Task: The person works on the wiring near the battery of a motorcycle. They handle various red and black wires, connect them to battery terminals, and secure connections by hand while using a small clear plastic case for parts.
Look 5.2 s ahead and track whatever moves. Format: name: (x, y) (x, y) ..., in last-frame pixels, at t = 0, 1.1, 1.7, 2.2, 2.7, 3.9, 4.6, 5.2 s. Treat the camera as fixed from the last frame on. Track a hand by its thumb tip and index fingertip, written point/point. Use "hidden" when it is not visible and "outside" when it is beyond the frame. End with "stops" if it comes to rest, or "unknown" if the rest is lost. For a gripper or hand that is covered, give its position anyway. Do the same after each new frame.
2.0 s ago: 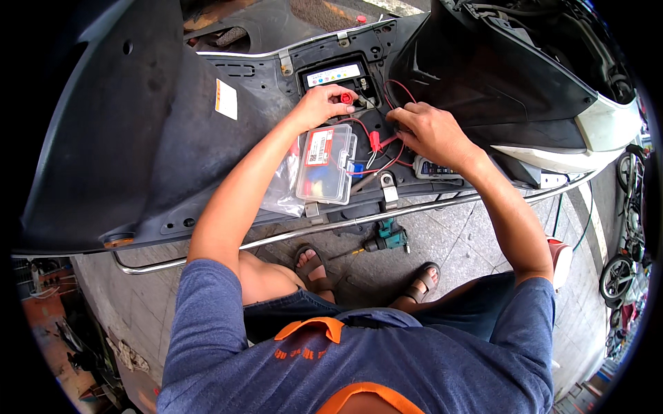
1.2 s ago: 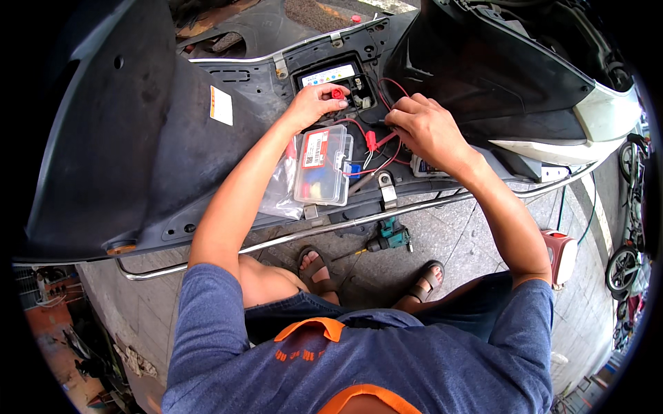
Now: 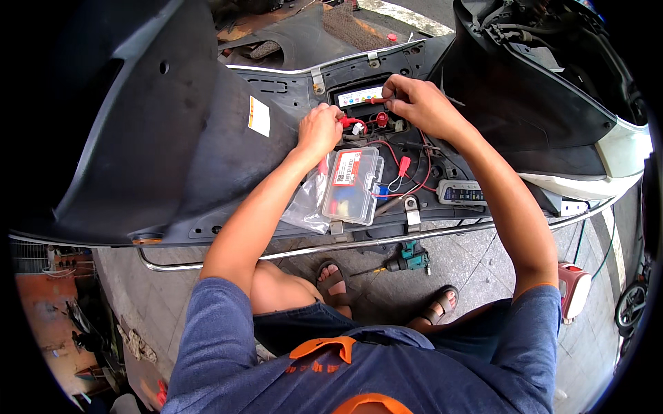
red test lead with clip: (377, 100) (347, 106) (345, 105) (347, 106) (345, 111) (350, 106) stops
left hand: (339, 124)/(338, 116) (335, 141)/(338, 137) (336, 140)/(337, 137) (335, 139)/(336, 135) (336, 139)/(336, 135) (341, 130)/(342, 124) (346, 123)/(350, 121) (347, 127)/(349, 124)
right hand: (391, 105)/(392, 96) (352, 98)/(350, 97) (352, 97)/(351, 90) (348, 92)/(347, 91) (347, 101)/(346, 97) (421, 118)/(420, 108) (428, 150)/(422, 141) (429, 172)/(428, 163)

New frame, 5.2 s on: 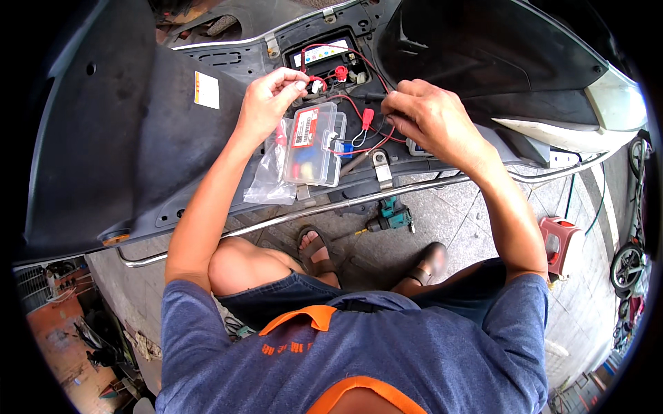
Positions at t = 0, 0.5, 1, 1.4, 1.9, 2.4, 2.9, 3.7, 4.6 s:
black test lead with clip: (374, 97) (374, 97) (389, 103) (380, 80) (335, 98) (340, 118) stops
dark-handled metal pick tool: (354, 162) (344, 175) (366, 188) (449, 88) (363, 95) (359, 110) (353, 112) (355, 111) (363, 104)
left hand: (302, 85)/(305, 82) (291, 76)/(297, 73) (380, 107)/(384, 96) (380, 82)/(380, 75) (332, 100)/(337, 92) (334, 117)/(338, 107) (336, 127)/(338, 110) (339, 122)/(345, 111) (337, 106)/(347, 108)
right hand: (396, 122)/(394, 112) (370, 167)/(361, 159) (387, 174)/(376, 166) (428, 94)/(423, 73) (371, 103)/(360, 81) (364, 120)/(356, 105) (358, 121)/(351, 108) (357, 115)/(352, 109) (349, 112)/(352, 100)

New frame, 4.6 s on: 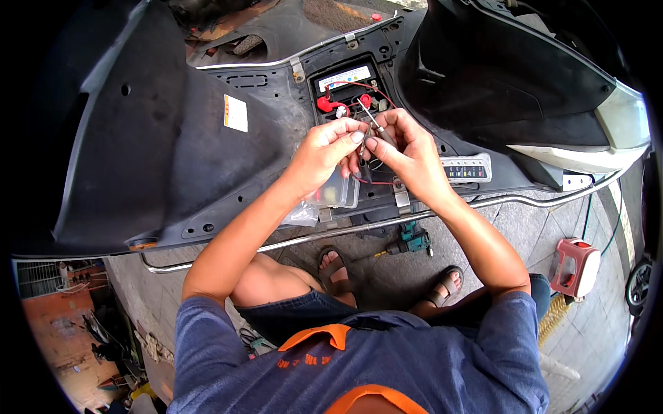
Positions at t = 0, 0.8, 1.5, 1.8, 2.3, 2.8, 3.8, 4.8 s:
black test lead with clip: (363, 148) (357, 147) (361, 161) (362, 158) (357, 127) (394, 124) (378, 108) (379, 109)
dark-handled metal pick tool: (383, 134) (380, 142) (379, 152) (384, 153) (378, 92) (417, 91) (389, 81) (379, 77)
left hand: (359, 134)/(369, 135) (362, 152)/(365, 152) (364, 155)/(365, 156) (366, 157)/(366, 156) (348, 110)/(362, 109) (351, 103)/(357, 100) (364, 119)/(366, 104) (364, 115)/(364, 98)
right hand: (370, 140)/(373, 128) (368, 149)/(364, 130) (376, 162)/(371, 144) (377, 163)/(372, 148) (399, 113)/(383, 92) (385, 92)/(381, 88) (376, 102)/(377, 102) (372, 101)/(371, 97)

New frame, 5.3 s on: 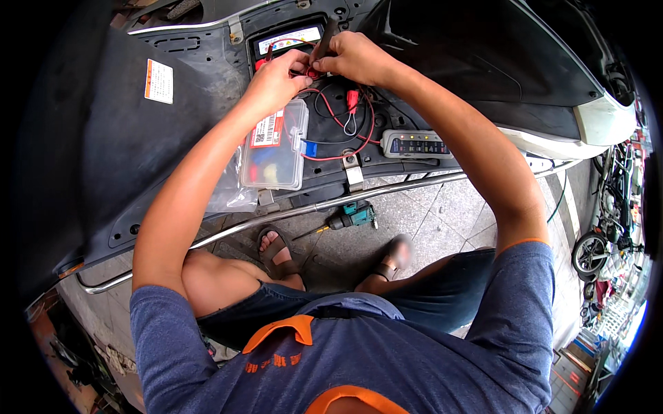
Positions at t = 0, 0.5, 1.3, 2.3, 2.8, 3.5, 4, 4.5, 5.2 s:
black test lead with clip: (323, 80) (327, 81) (329, 81) (329, 79) (350, 189) hidden hidden hidden hidden
dark-handled metal pick tool: (325, 41) (328, 41) (329, 40) (386, 33) (347, 244) hidden hidden hidden hidden
red plug with white wire loop: (352, 99) (352, 99) (352, 99) (352, 99) (352, 99) (330, 90) (322, 84) (319, 87) (314, 76)
right hand: (319, 66)/(316, 59) (319, 67)/(318, 61) (318, 64)/(318, 61) (336, 74)/(327, 70) (350, 232)/(340, 223) (348, 96)/(341, 78) (345, 88)/(337, 74) (340, 95)/(340, 82) (332, 74)/(343, 71)

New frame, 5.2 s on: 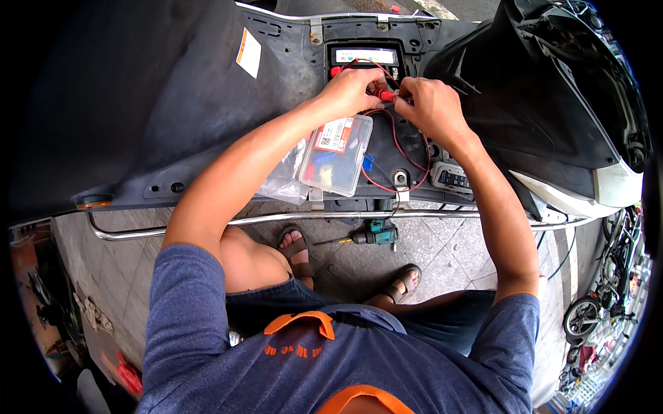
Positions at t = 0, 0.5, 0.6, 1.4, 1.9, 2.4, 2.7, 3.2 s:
left hand: (379, 105)/(381, 90) (381, 104)/(382, 88) (383, 107)/(384, 89) (383, 104)/(386, 87) (378, 105)/(387, 80) (355, 93)/(360, 80) (306, 90)/(307, 81) (166, 229)/(164, 210)
right hand: (400, 98)/(409, 98) (400, 97)/(409, 91) (399, 97)/(406, 91) (390, 107)/(404, 99) (412, 127)/(422, 115) (435, 155)/(444, 142) (444, 173)/(450, 161) (451, 258)/(452, 245)

